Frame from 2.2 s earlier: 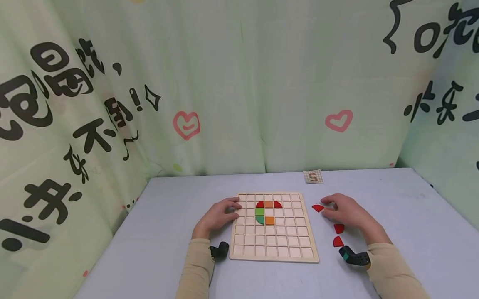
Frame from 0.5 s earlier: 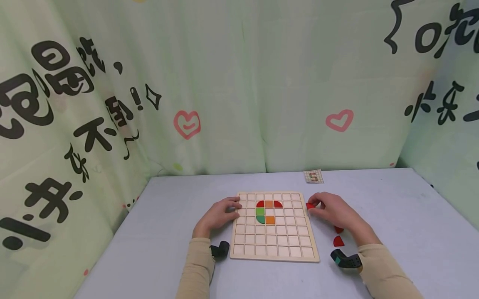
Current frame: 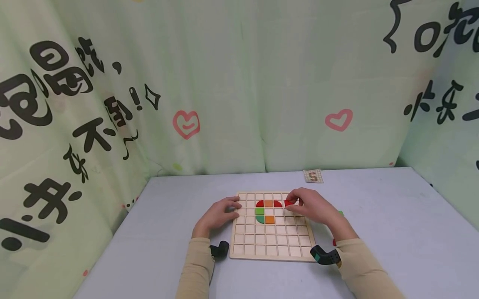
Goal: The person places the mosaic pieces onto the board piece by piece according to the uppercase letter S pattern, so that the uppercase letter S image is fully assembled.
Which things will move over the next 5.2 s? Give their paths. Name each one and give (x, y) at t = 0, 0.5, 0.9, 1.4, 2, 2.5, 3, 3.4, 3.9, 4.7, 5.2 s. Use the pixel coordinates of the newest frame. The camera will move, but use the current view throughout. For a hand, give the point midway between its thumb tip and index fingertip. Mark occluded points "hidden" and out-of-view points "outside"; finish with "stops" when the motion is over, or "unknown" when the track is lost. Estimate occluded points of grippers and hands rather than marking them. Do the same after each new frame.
red quarter-circle piece: (290, 203) (282, 211) (280, 217) stops
right hand: (292, 205) (284, 213) (283, 218) (284, 218) (283, 219) (283, 219) (287, 213) (298, 207) (315, 208) (343, 215) (342, 213)

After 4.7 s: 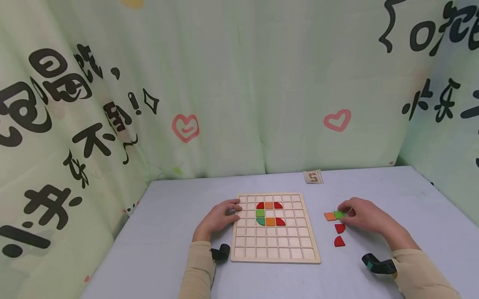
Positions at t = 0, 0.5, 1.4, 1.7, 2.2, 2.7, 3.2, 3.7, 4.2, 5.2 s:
green square piece: (339, 215) (339, 213) (339, 208) (340, 208) (335, 208) (321, 210) (297, 221) (284, 230) stops
right hand: (344, 215) (343, 214) (344, 209) (344, 209) (337, 208) (325, 210) (301, 222) (288, 230) stops

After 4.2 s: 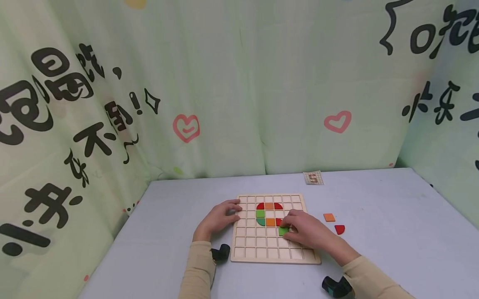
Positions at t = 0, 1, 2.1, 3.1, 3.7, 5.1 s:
right hand: (288, 231) (286, 231) (314, 216) (337, 216) (341, 227) (335, 227)

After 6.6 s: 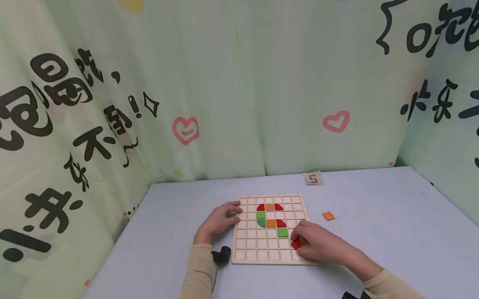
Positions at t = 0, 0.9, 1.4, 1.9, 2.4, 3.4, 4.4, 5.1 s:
red quarter-circle piece: (296, 244) (283, 242) stops
right hand: (300, 244) (286, 244) (286, 242) (286, 242) (289, 238) (328, 211) (337, 214) (330, 217)

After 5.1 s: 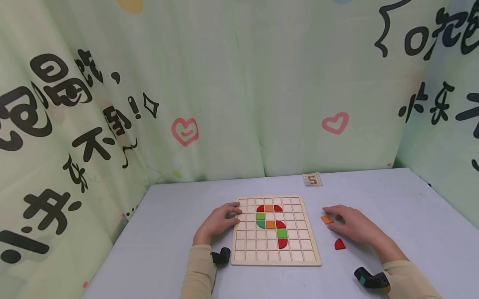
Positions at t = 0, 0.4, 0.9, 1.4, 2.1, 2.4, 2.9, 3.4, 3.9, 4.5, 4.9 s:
orange square piece: (327, 219) (327, 221) (327, 222) (328, 222) (328, 221) (328, 221) (323, 220) (302, 231) (290, 239) (286, 238) (284, 238)
right hand: (329, 218) (329, 221) (329, 222) (331, 222) (330, 222) (329, 221) (323, 220) (305, 231) (291, 237) (288, 236) (287, 236)

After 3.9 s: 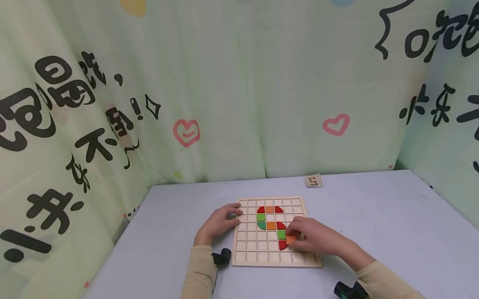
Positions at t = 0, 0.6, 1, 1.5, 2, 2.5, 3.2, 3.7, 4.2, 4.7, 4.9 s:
orange square piece: (290, 240) (286, 239) (285, 239) (282, 239) (280, 239) (276, 244) stops
right hand: (292, 239) (288, 237) (287, 237) (284, 238) (283, 238) (278, 243) (276, 243) (276, 243) (276, 244) (297, 226) (320, 222)

